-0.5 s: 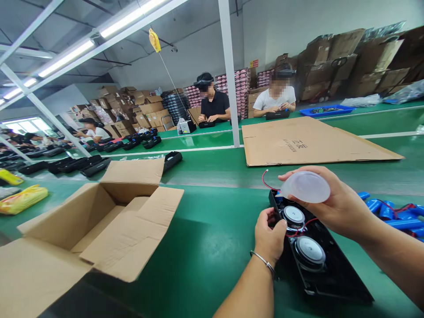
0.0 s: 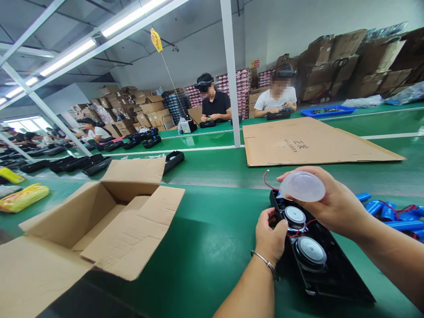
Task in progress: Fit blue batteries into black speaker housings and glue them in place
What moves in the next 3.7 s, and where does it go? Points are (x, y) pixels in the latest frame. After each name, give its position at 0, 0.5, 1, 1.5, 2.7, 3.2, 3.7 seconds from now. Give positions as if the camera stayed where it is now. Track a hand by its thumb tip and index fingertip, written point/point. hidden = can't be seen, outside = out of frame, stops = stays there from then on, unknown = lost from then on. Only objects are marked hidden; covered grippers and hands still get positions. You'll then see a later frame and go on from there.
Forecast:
translucent white glue bottle: (302, 187) (302, 190) (309, 190) (315, 186) hidden hidden hidden
left hand: (284, 222)/(277, 209) (285, 220)/(277, 209) (282, 220)/(274, 210) (281, 221)/(274, 211) (283, 218)/(276, 211) (283, 217)/(276, 210) (280, 214)/(276, 211)
right hand: (290, 196)/(291, 176) (291, 198)/(290, 179) (296, 198)/(298, 179) (300, 196)/(304, 176) unknown

